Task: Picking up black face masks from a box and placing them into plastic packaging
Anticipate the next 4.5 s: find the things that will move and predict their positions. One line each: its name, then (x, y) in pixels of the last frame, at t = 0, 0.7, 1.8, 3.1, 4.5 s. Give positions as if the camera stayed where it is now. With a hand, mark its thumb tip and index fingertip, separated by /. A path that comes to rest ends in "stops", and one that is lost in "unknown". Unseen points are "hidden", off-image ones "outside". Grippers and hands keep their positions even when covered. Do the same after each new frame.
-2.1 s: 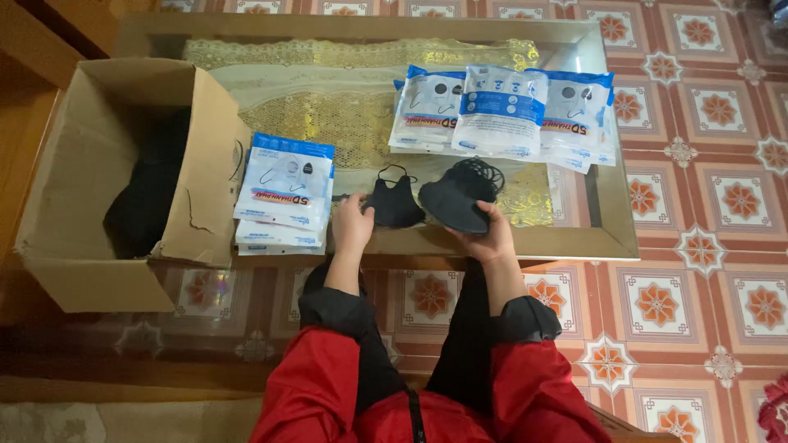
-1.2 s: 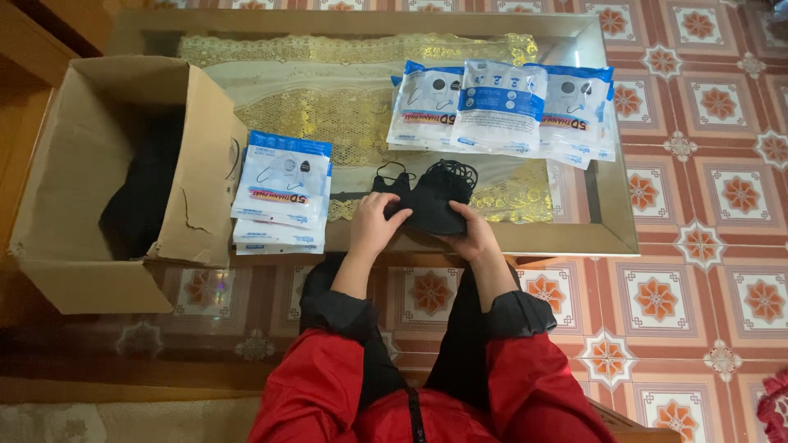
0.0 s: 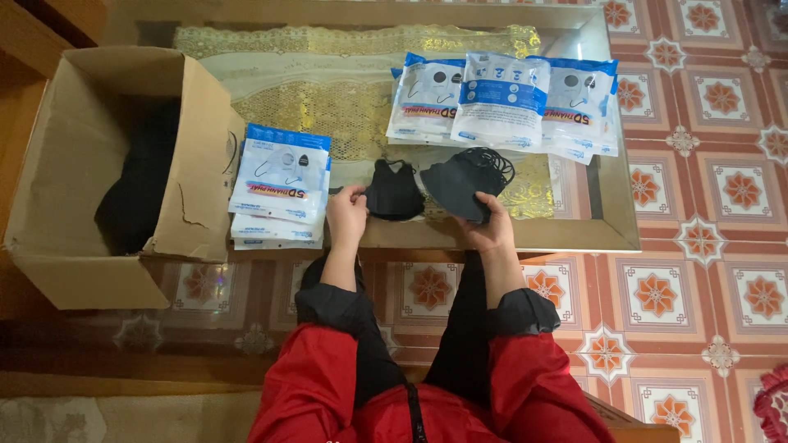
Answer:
stack of black face masks: (463, 185) (447, 194) (454, 191) (439, 200) (439, 201)
black face mask: hidden (436, 197) (395, 196) (394, 195) hidden
left hand: (363, 200)/(364, 191) (405, 200)/(396, 192) (366, 201)/(361, 193) (383, 179)/(386, 163) (406, 199)/(402, 194)
right hand: (480, 191)/(479, 191) (454, 201)/(459, 194) (471, 191)/(469, 192) (450, 201)/(449, 199) (446, 201)/(450, 195)

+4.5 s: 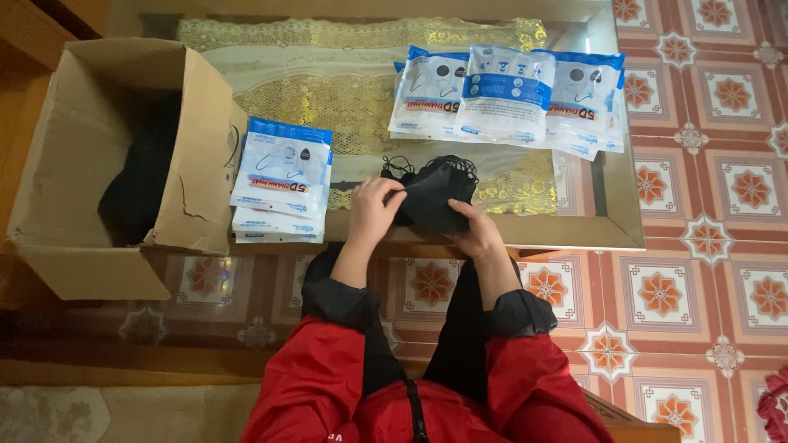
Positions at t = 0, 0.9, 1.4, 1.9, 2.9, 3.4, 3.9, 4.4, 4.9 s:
stack of black face masks: (441, 197) (452, 186) (436, 195) (437, 194) (455, 183) (445, 185) (431, 196) (436, 190) (435, 191)
black face mask: (431, 198) (393, 198) (393, 198) hidden hidden hidden hidden hidden hidden
left hand: (407, 195)/(403, 190) (376, 201)/(363, 185) (394, 224)/(375, 175) (410, 201)/(401, 182) (367, 200)/(364, 197) (377, 198)/(383, 196) (383, 177)/(377, 157) (405, 187)/(394, 169) (406, 195)/(397, 179)
right hand: (448, 198)/(452, 191) (459, 196)/(469, 187) (441, 202)/(448, 193) (446, 200)/(452, 189) (466, 195)/(475, 188) (458, 196)/(464, 189) (444, 207)/(447, 204) (450, 199)/(453, 191) (448, 200)/(453, 186)

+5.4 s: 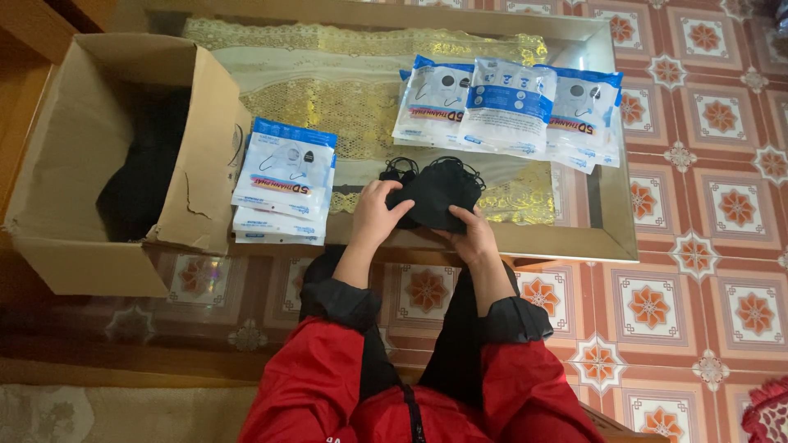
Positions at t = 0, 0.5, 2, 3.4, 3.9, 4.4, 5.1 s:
stack of black face masks: (438, 196) (443, 197) (433, 197) (468, 188) (455, 191) (436, 195) (440, 196)
black face mask: (427, 198) (427, 201) (394, 192) hidden hidden hidden hidden
left hand: (413, 206)/(400, 187) (414, 212)/(401, 196) (400, 227)/(377, 172) (371, 189)/(369, 187) (371, 201)/(370, 195) (406, 195)/(399, 180) (398, 197)/(398, 191)
right hand: (451, 203)/(458, 191) (449, 205)/(455, 195) (444, 204)/(452, 194) (477, 196)/(485, 191) (473, 194)/(470, 195) (453, 201)/(454, 192) (455, 200)/(455, 193)

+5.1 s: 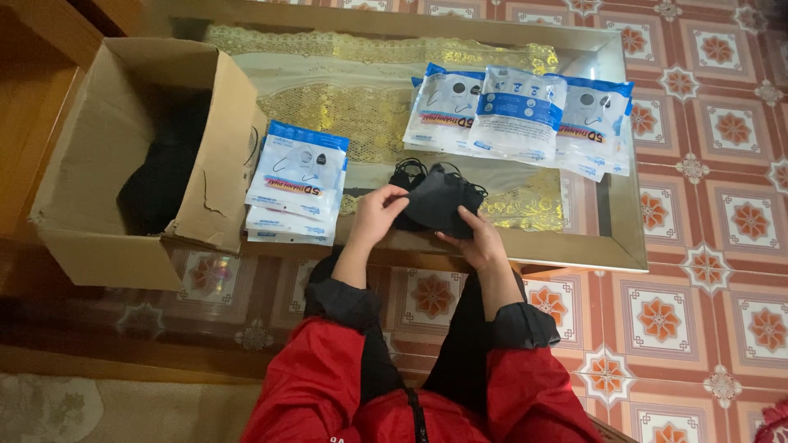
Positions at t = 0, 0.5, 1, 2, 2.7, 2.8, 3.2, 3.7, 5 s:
stack of black face masks: (447, 203) (480, 193) (463, 199) (458, 203) (454, 201) (450, 202) stops
black face mask: (435, 201) (408, 188) (407, 201) (412, 206) (412, 206) (412, 206) (412, 206) hidden hidden
left hand: (406, 203)/(407, 196) (382, 194)/(381, 189) (380, 205)/(381, 195) (410, 232)/(392, 182) (410, 196)/(418, 180) (405, 193)/(406, 177) (410, 187)/(409, 182) (422, 208)/(415, 194) (427, 213)/(420, 196)
right hand: (461, 207)/(462, 201) (494, 196)/(499, 193) (476, 201)/(481, 196) (478, 202)/(475, 200) (484, 199)/(471, 201) (476, 203)/(468, 201) (470, 203)/(464, 201) (466, 206)/(463, 200) (461, 203)/(460, 200)

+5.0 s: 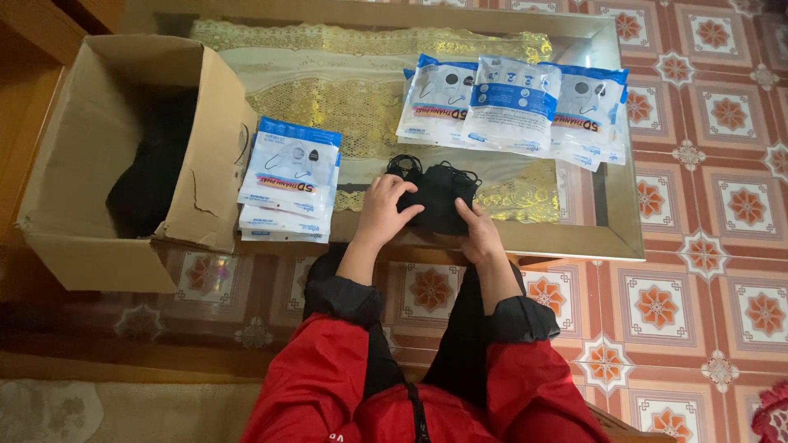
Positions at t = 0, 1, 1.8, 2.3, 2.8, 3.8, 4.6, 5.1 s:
stack of black face masks: (442, 199) (466, 186) (437, 201) (443, 194) (444, 198) (456, 189) (439, 197) (465, 193)
black face mask: (435, 201) (404, 196) (402, 197) (402, 197) hidden hidden hidden hidden
black face mask: hidden hidden hidden hidden (434, 198) (402, 197) (400, 180) hidden
black face mask: hidden hidden hidden hidden hidden hidden (432, 197) (413, 178)
left hand: (421, 208)/(414, 191) (381, 193)/(376, 191) (396, 223)/(384, 178) (398, 188)/(397, 177) (402, 200)/(400, 194) (373, 201)/(374, 193) (404, 201)/(402, 192) (381, 182)/(379, 177)
right hand: (456, 197)/(455, 194) (487, 190)/(490, 186) (455, 200)/(454, 196) (467, 196)/(465, 192) (461, 197)/(460, 192) (484, 186)/(478, 189) (458, 196)/(454, 192) (484, 191)/(479, 189)

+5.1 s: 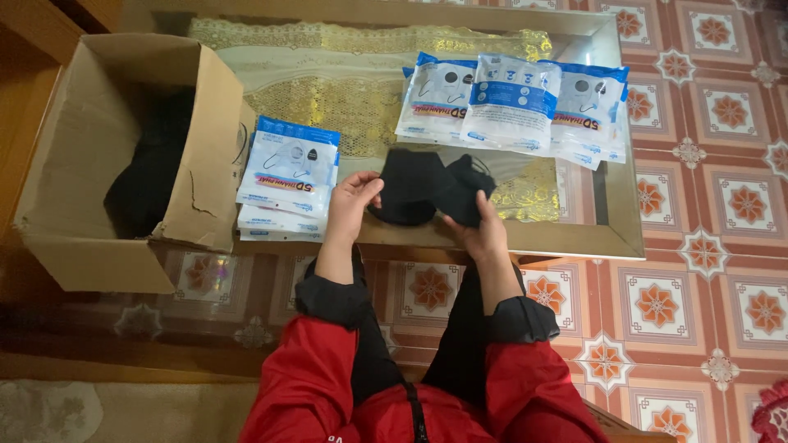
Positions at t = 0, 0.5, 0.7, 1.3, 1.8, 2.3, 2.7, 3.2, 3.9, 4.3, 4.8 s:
stack of black face masks: (465, 192) (462, 190) (449, 193) (434, 202) (430, 202) (430, 202) (438, 201) (436, 199) (434, 198) (434, 198) (466, 185)
black face mask: (412, 177) (403, 196) (399, 190) (399, 190) (399, 190) (399, 190) (399, 190) (399, 190) (399, 190) (399, 190) hidden
black face mask: hidden hidden hidden hidden hidden hidden hidden hidden hidden (429, 198) (408, 187)
left hand: (381, 181)/(380, 177) (374, 199)/(374, 193) (376, 201)/(374, 192) (395, 226)/(382, 181) (394, 225)/(381, 181) (394, 226)/(381, 182) (396, 227)/(380, 182) (408, 200)/(402, 182) (407, 203)/(405, 189) (405, 203)/(404, 192) (379, 195)/(380, 191)
right hand: (484, 190)/(479, 188) (487, 188)/(483, 189) (475, 190)/(469, 187) (456, 197)/(450, 195) (452, 200)/(445, 196) (451, 198)/(444, 196) (462, 197)/(454, 193) (466, 194)/(454, 194) (458, 195)/(449, 198) (458, 196)/(449, 195) (495, 187)/(488, 185)

